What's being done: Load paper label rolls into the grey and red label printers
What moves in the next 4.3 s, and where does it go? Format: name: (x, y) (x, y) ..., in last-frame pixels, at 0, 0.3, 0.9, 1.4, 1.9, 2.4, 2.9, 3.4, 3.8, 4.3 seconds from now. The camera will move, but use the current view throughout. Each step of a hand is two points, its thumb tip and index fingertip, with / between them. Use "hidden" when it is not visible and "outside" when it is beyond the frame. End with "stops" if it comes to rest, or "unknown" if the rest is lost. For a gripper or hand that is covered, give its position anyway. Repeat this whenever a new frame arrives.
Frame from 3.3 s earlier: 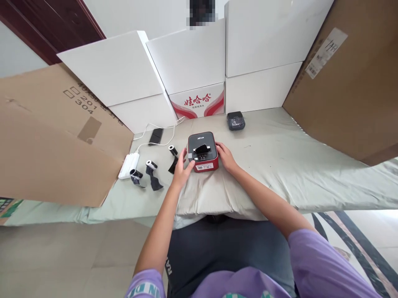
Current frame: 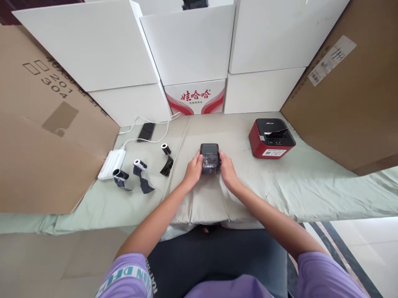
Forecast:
white label roll with dark tail: (140, 167) (140, 167) (140, 167) (140, 167) (140, 167) (140, 167) (140, 167) (140, 167) (140, 167) (196, 138)
black label roll with printed tail: hidden hidden hidden (209, 151) (208, 149) (209, 146) (203, 125) (140, 142) (144, 151) (147, 160)

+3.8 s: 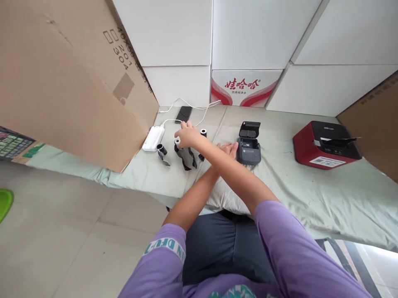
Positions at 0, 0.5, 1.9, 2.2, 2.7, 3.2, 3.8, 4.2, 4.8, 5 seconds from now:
red label printer with black lid: (326, 146) (326, 146) (326, 146) (326, 146) (326, 146) (326, 146) (326, 146) (326, 146) (327, 146) (317, 144)
small grey label printer: (249, 147) hidden (246, 152) (245, 151) (244, 152) (243, 149) (275, 118) stops
white label roll with dark tail: (178, 143) (248, 129) hidden hidden hidden hidden hidden hidden hidden hidden
black label roll with printed tail: (187, 133) (186, 142) stops
right hand: (179, 146)/(177, 140) (241, 126)/(241, 117) (254, 141)/(252, 137) (252, 146)/(251, 137) (256, 149)/(251, 143) (235, 160)/(254, 145) (266, 123)/(283, 115) (270, 132)/(280, 123) (338, 154)/(342, 142) (317, 155)/(332, 139)

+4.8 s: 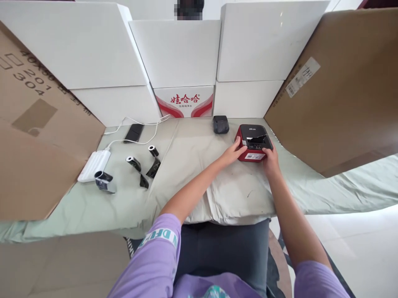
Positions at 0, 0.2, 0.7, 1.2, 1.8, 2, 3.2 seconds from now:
red label printer with black lid: (254, 143) (243, 144) (185, 158) (188, 158) stops
left hand: (249, 144)/(241, 134) (236, 151)/(227, 135) (175, 167)/(174, 151) (170, 157)/(173, 147) (171, 153)/(174, 141) (174, 159)/(173, 141) (169, 151)/(172, 139)
right hand: (261, 148)/(263, 138) (244, 153)/(252, 137) (180, 172)/(197, 148) (200, 151)/(202, 144) (203, 148)/(198, 140) (202, 148)/(198, 141) (188, 156)/(189, 155)

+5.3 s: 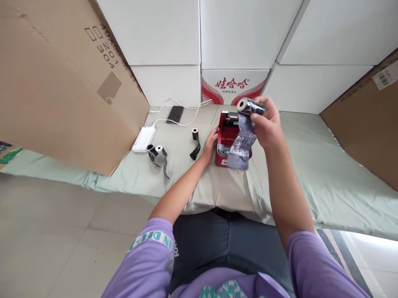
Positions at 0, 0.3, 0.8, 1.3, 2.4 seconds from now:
black label roll with printed tail: (250, 108) (240, 129) (233, 134) (230, 142) (232, 148)
left hand: (217, 132)/(220, 124) (217, 134)/(220, 124) (217, 134)/(221, 124) (218, 134)/(221, 124) (220, 144)/(220, 138)
right hand: (244, 117)/(250, 109) (236, 132)/(241, 128) (236, 139)/(233, 131) (232, 142)/(228, 141) (247, 126)/(241, 127)

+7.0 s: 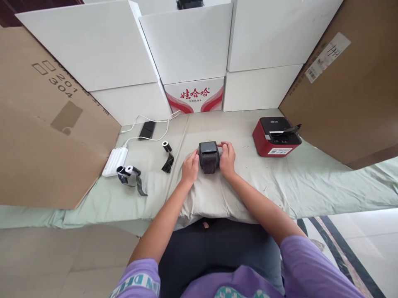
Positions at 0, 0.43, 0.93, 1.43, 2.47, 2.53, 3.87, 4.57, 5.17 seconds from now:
small grey label printer: (209, 156) (208, 155) (210, 154) (210, 149) (211, 155) (211, 156) (210, 155) (209, 156) (228, 127)
white label roll with dark tail: hidden (208, 150) (208, 149) (166, 135) (143, 161) stops
black label roll with white end: (167, 147) (167, 147) (167, 147) (167, 147) (192, 134) (205, 134) hidden hidden hidden
right hand: (225, 144)/(220, 144) (215, 143)/(209, 142) (211, 151)/(210, 148) (162, 134)/(165, 129) (186, 137)/(191, 131) (200, 137)/(205, 132) (213, 150)/(208, 142) (208, 161)/(210, 148) (222, 137)/(236, 125)

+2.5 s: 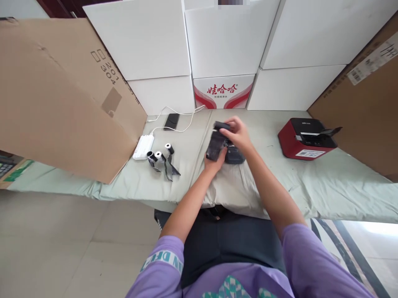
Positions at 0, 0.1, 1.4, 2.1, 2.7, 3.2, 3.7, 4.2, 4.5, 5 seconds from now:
red label printer with black lid: (306, 139) (306, 139) (306, 139) (306, 139) (306, 139) (306, 139) (306, 139) (294, 142) (235, 141) (226, 145)
small grey label printer: (234, 151) (234, 152) (233, 151) (231, 151) (253, 125) (265, 115) stops
black label roll with white end: (223, 127) (235, 128) hidden hidden hidden hidden hidden hidden hidden hidden
left hand: (223, 149)/(223, 146) (223, 150)/(223, 145) (221, 151)/(227, 143) (217, 154)/(222, 140) (216, 154)/(217, 140) (217, 155)/(218, 140) (238, 156)/(243, 145) (283, 147)/(272, 132) (227, 149)/(222, 136) (209, 143)/(212, 138)
right hand: (218, 129)/(221, 125) (231, 130)/(235, 127) (237, 146)/(232, 138) (231, 156)/(233, 144) (247, 135)/(263, 124) (257, 123)/(275, 115) (334, 160)/(330, 152) (306, 147)/(301, 141) (248, 144)/(244, 135) (241, 140)/(236, 136)

